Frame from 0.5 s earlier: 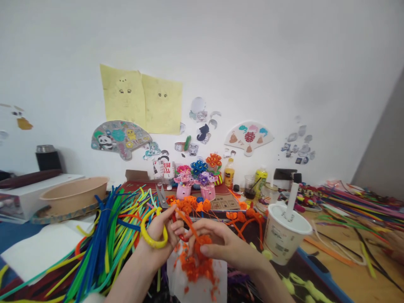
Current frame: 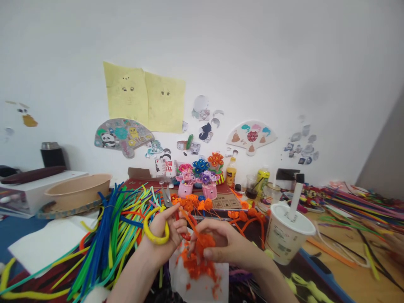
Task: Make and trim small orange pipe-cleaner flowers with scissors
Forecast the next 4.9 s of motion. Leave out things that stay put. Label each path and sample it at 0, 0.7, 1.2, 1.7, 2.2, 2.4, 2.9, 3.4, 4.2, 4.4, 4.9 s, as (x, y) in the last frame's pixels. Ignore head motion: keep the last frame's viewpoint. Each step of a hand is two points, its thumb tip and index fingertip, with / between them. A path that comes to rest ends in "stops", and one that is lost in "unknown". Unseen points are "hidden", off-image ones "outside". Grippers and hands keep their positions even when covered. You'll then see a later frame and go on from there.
yellow-handled scissors: (163, 214) (169, 213) (176, 205) (189, 216) (194, 218) (195, 218) (196, 219) stops
orange pipe-cleaner flower: (202, 238) (210, 232) (210, 211) (213, 202) (215, 201) (216, 201) (217, 201) stops
left hand: (180, 207)/(180, 210) (184, 208)/(185, 214) (187, 202)/(185, 214) (193, 220)/(185, 225) (199, 224)/(191, 229) (200, 223)/(192, 229) (201, 226)/(192, 231) stops
right hand: (204, 262)/(195, 241) (208, 248)/(203, 242) (207, 215)/(203, 208) (210, 209)/(210, 198) (211, 209)/(209, 202) (212, 209)/(209, 203) (212, 210)/(211, 201) stops

